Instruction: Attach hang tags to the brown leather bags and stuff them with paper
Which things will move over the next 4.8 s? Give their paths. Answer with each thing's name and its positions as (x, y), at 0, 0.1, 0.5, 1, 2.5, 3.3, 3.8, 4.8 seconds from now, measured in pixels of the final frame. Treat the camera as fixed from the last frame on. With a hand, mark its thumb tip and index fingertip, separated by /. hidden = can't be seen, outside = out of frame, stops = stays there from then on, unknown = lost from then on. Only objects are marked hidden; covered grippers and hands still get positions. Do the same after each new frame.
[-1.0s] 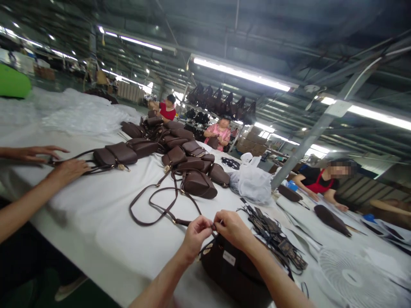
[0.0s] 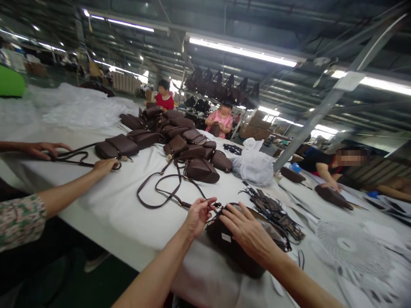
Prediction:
brown leather bag with strap: (239, 245) (240, 242) (236, 245) (248, 228) (248, 228) (248, 228) (268, 259) hidden
black hang tag with white label: (226, 237) (224, 232) (214, 213) (205, 195) (198, 196) (201, 205) (181, 218) (208, 241)
left hand: (209, 203)/(204, 202) (209, 203)/(204, 202) (211, 206)/(212, 201) (199, 195)/(199, 198) unknown
right hand: (230, 231)/(218, 222) (227, 233)/(219, 228) (220, 217)/(217, 219) (210, 198)/(209, 203) (205, 199)/(200, 199) (209, 206)/(206, 205) (229, 217)/(225, 200) (257, 174)/(233, 184)

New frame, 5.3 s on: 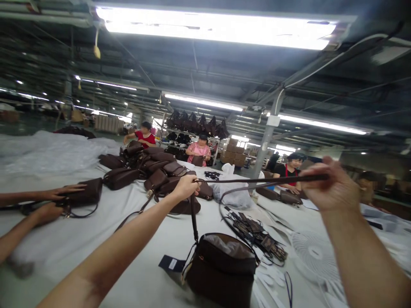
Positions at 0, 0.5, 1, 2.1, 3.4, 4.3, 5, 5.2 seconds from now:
brown leather bag with strap: (222, 272) (228, 262) (236, 249) (211, 246) (204, 250) (264, 252) (274, 244) (275, 245)
left hand: (202, 184)/(200, 185) (211, 190)/(213, 187) (212, 202)/(211, 205) (223, 201)/(220, 205) (225, 205)/(219, 205) (215, 224)/(213, 221) (218, 224)/(208, 223) (220, 225)/(209, 224)
right hand: (326, 163)/(328, 159) (289, 237)/(280, 234) (225, 188)/(223, 195) unknown

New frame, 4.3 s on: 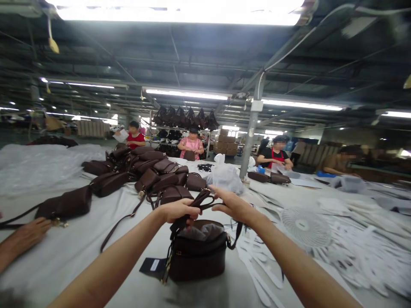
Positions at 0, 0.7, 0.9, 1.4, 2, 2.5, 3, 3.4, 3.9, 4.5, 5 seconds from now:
brown leather bag with strap: (198, 252) (202, 251) (201, 251) (198, 252) (186, 266) (185, 256) (185, 265) (190, 260) (195, 260) (193, 258) (192, 257)
white paper strap tie: (258, 284) (258, 284) (257, 280) (244, 250) hidden hidden hidden (195, 222) (196, 220) (200, 220) (195, 219)
left hand: (202, 217)/(201, 215) (205, 217)/(197, 218) (207, 218)/(198, 218) (204, 208)/(196, 213) (201, 229)/(210, 216) (199, 229)/(201, 196) (194, 204)/(196, 211) (200, 214)/(201, 224) (198, 216)/(204, 213) (199, 222)/(206, 216) (196, 220)/(199, 224)
right hand: (213, 209)/(206, 193) (258, 248)/(259, 253) (268, 291)/(266, 287) (248, 264)/(249, 271) (202, 226)/(204, 228) (206, 211)/(205, 223) unknown

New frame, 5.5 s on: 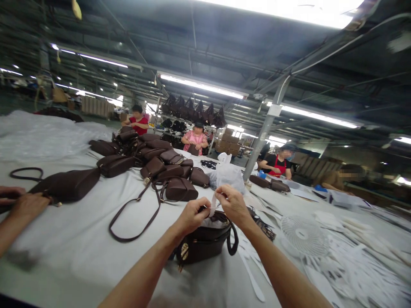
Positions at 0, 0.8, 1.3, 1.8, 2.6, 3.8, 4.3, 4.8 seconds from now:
brown leather bag with strap: (204, 240) (206, 242) (204, 245) (211, 253) (214, 251) (215, 240) (209, 244) (204, 240)
white paper strap tie: (213, 205) (208, 185) (194, 185) (207, 186) (215, 211) (225, 222) (220, 230) (216, 227)
left hand: (209, 210)/(209, 214) (214, 201)/(210, 207) (195, 199)/(192, 201) (209, 202)/(207, 205) (221, 237)/(219, 236) (214, 249)/(216, 253) (212, 251)/(215, 251) (210, 247)/(215, 249)
right hand: (217, 195)/(217, 199) (230, 174)/(229, 172) (253, 210)/(253, 213) (236, 208)/(240, 183) (220, 213)/(222, 215) (226, 235)/(223, 234) (225, 238)/(205, 233) (219, 233)/(205, 236)

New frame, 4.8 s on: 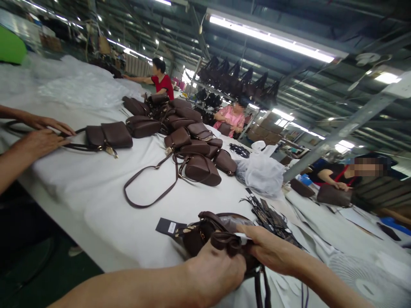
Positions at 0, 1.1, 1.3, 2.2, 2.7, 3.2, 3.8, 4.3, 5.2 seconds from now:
brown leather bag with strap: (220, 246) (218, 235) (232, 243) (240, 267) (258, 288) (254, 279) (249, 270) (248, 269) (251, 274)
left hand: (227, 261)/(232, 263) (234, 266)/(229, 270) (229, 262)/(226, 254) (255, 279)/(260, 262) (270, 282)/(272, 280) (282, 258)/(287, 265) (254, 220)/(256, 224) (242, 219)/(239, 217) (293, 265)/(310, 263)

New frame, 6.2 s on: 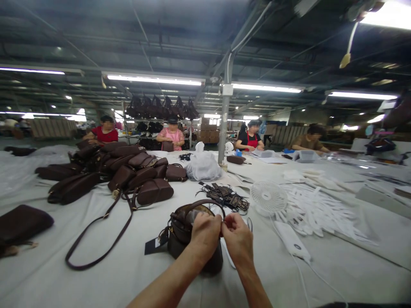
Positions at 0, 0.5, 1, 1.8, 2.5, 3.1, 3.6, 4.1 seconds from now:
brown leather bag with strap: (194, 241) (192, 242) (195, 247) (198, 250) (211, 262) (217, 254) (203, 262) (201, 261)
left hand: (217, 226)/(218, 227) (212, 229)/(213, 230) (201, 215)/(202, 219) unknown
right hand: (221, 220)/(225, 223) (202, 244)/(207, 237) (206, 241)/(211, 230) (214, 234)/(216, 229) (226, 245)/(224, 238) (238, 234)/(236, 232) (228, 234)/(227, 213) (223, 214)/(221, 219)

